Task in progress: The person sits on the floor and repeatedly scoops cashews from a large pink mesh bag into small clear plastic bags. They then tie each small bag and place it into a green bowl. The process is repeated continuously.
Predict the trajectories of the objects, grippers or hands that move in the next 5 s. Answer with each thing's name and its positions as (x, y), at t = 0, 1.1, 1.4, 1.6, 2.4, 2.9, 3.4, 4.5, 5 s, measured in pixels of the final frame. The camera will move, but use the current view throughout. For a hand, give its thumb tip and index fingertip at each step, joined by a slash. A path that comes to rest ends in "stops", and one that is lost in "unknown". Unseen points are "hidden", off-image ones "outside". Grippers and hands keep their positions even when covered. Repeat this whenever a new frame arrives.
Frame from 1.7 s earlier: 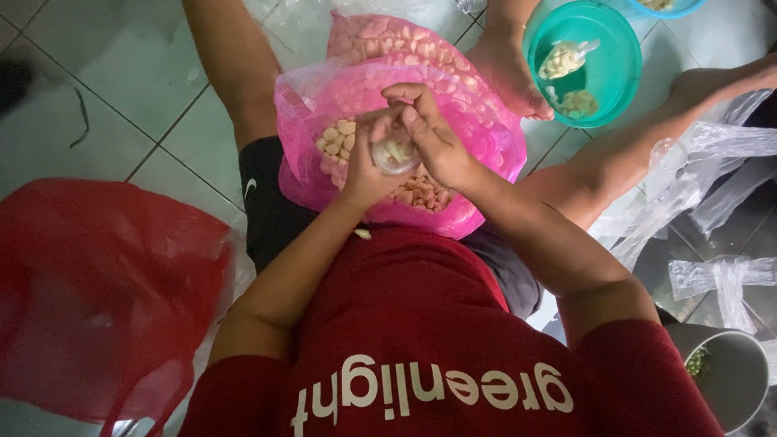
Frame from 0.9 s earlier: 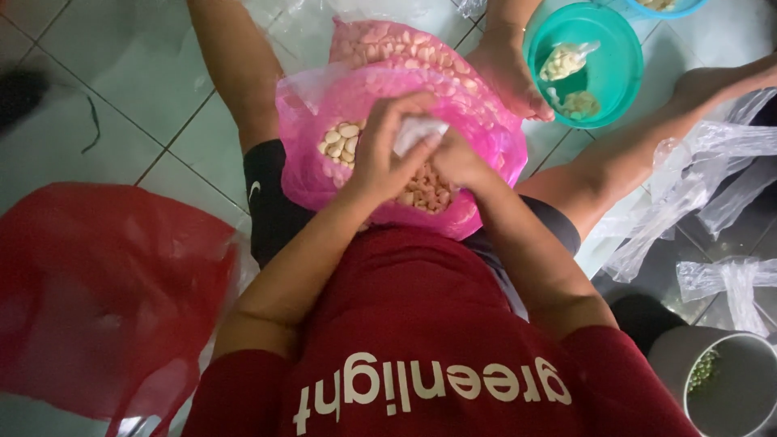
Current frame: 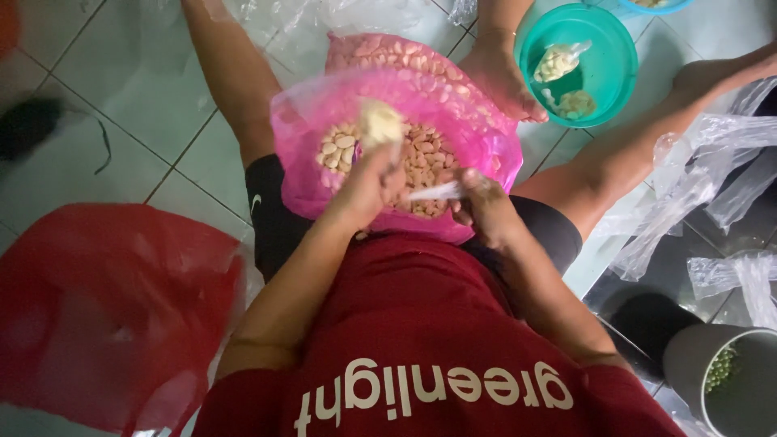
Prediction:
small clear plastic bag of cashews: (384, 131) (436, 143) (437, 163) (433, 146) (446, 175) (446, 172) (581, 101) (593, 85) (593, 85)
small clear plastic bag of cashews: hidden hidden hidden hidden hidden hidden hidden (389, 110) (480, 192)
left hand: (395, 145)/(405, 158) (417, 160)/(437, 127) (413, 167)/(448, 117) (420, 158)/(457, 114) (426, 178)/(467, 125) (440, 172)/(455, 134) (313, 10)/(308, 26) (356, 83)/(358, 93) (377, 201)/(382, 191)
right hand: (467, 168)/(442, 178) (435, 156)/(436, 162) (440, 160)/(441, 169) (439, 156)/(440, 155) (445, 167)/(454, 170) (422, 197)/(462, 156) (545, 122)/(640, 80) (508, 151)/(516, 120) (473, 166)/(486, 164)

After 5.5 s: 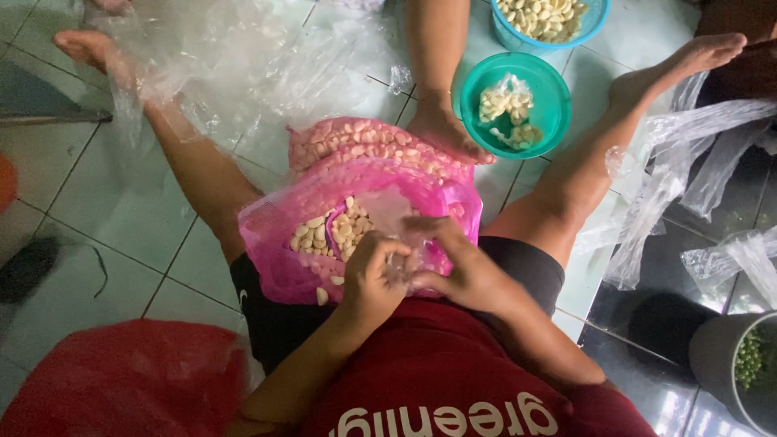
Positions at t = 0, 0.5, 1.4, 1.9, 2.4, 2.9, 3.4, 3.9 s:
small clear plastic bag of cashews: (395, 231) (404, 244) (401, 237) (401, 241) (390, 247) (396, 234) (360, 229) (351, 234)
left hand: (421, 254)/(407, 254) (409, 264)/(398, 242) (407, 271)/(405, 256) (391, 256)/(391, 242) (402, 270)/(390, 217) (413, 237)/(400, 204) (386, 234)/(343, 197) (372, 236)/(333, 206)
right hand: (408, 284)/(408, 237) (420, 234)/(415, 238) (412, 241)/(412, 247) (412, 254)/(413, 233) (401, 262)/(400, 226) (392, 243)/(396, 230) (405, 231)/(396, 211) (372, 285)/(374, 242)

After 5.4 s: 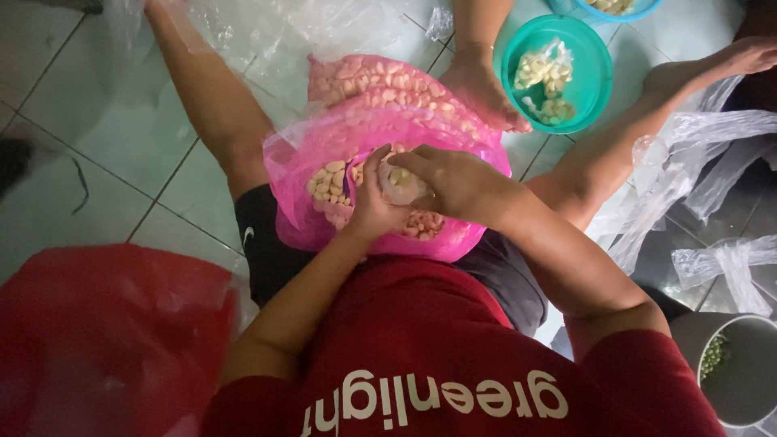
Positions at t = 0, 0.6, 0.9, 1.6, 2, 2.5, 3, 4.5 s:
small clear plastic bag of cashews: (401, 182) (403, 180) (401, 172) (415, 174) (416, 182) (467, 199) (448, 189) (474, 215)
left hand: (425, 195)/(382, 139) (427, 192)/(381, 142) (430, 197)/(387, 140) (414, 196)/(401, 148) (401, 177)/(387, 144) (438, 170)/(430, 135) (430, 220)/(413, 166) (444, 238)/(465, 188)
right hand: (414, 207)/(394, 163) (401, 145)/(400, 122) (412, 153)/(401, 125) (415, 172)/(418, 159) (422, 185)/(419, 166) (437, 218)/(459, 124) (414, 161)/(408, 157) (429, 213)/(437, 200)

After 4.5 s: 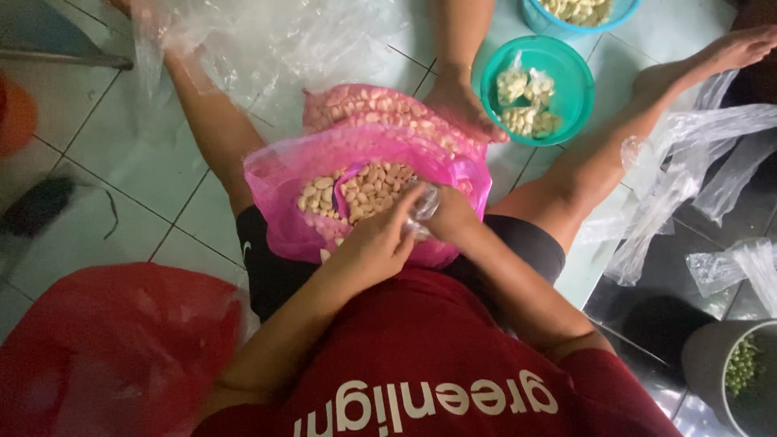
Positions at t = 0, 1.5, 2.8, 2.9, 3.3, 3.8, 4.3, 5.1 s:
small clear plastic bag of cashews: (421, 209) (425, 196) (550, 43) (550, 43) (550, 43) hidden hidden hidden
long clear plastic bag of cashews: hidden hidden hidden hidden (668, 130) (609, 90) outside (372, 169)
bunch of empty clear plastic bags: (653, 216) (653, 216) (653, 216) (653, 216) (677, 118) (617, 66) outside (300, 92)
left hand: (406, 236)/(420, 186) (401, 216)/(410, 163) (372, 192)/(343, 132) (347, 187)/(316, 126) (287, 202)/(224, 141) (362, 215)/(355, 173) (341, 231)/(339, 196) (370, 223)/(360, 225)
right hand: (408, 217)/(417, 205) (396, 207)/(421, 168) (643, 115)/(677, 111) (688, 163)/(702, 192) (622, 137)/(624, 155) (439, 26)/(440, 17) (353, 5)/outside (402, 169)/(410, 155)

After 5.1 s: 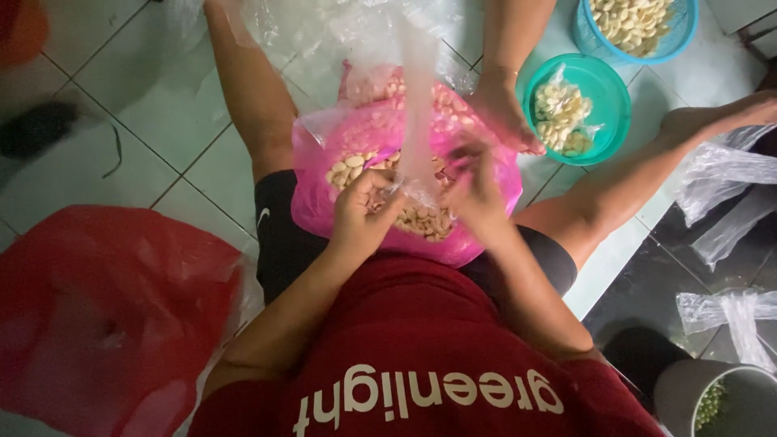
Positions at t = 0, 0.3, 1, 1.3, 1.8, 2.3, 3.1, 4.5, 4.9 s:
long clear plastic bag of cashews: (416, 140) (404, 167) (408, 176) (412, 208) (413, 200) (415, 198) (367, 166) (389, 183) (385, 183)
left hand: (404, 191)/(394, 191) (395, 208)/(390, 202) (406, 214)/(400, 215) (422, 230)/(412, 227) (393, 206)/(393, 194) (397, 208)/(399, 195) (350, 171)/(348, 154) (375, 176)/(379, 166) (363, 178)/(372, 166)
right hand: (445, 145)/(453, 134) (427, 194)/(429, 196) (432, 204)/(424, 198) (433, 208)/(433, 213) (413, 205)/(406, 211) (415, 208)/(435, 203) (372, 201)/(399, 159) (393, 207)/(387, 168) (417, 176)/(406, 161)

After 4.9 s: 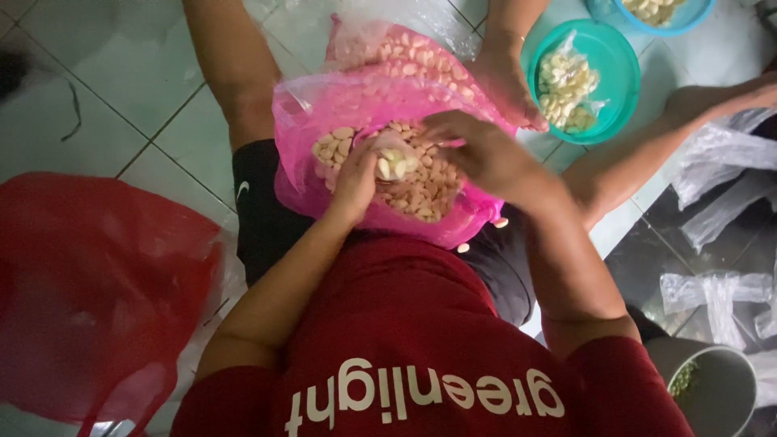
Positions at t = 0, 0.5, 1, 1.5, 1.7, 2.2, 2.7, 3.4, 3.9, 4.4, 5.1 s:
long clear plastic bag of cashews: (393, 159) (392, 155) (394, 160) (392, 163) (395, 162) (394, 170) (401, 157) (460, 128) (392, 212) (406, 140) (440, 194)
left hand: (369, 154)/(379, 140) (379, 147)/(385, 135) (380, 148)/(386, 141) (383, 150)/(397, 151) (387, 157)/(397, 155) (384, 148)/(379, 150) (386, 157)/(384, 139) (389, 128)/(440, 187) (386, 131)/(400, 127) (401, 142)/(399, 183) (431, 201)/(410, 131)
right hand: (436, 156)/(424, 139) (493, 227)/(498, 214) (493, 170)/(498, 153) (396, 175)/(391, 152) (419, 159)/(412, 145) (407, 167)/(406, 163) (416, 156)/(427, 147) (407, 128)/(397, 124) (489, 284)/(427, 279) (473, 154)/(472, 169) (441, 172)/(457, 161)

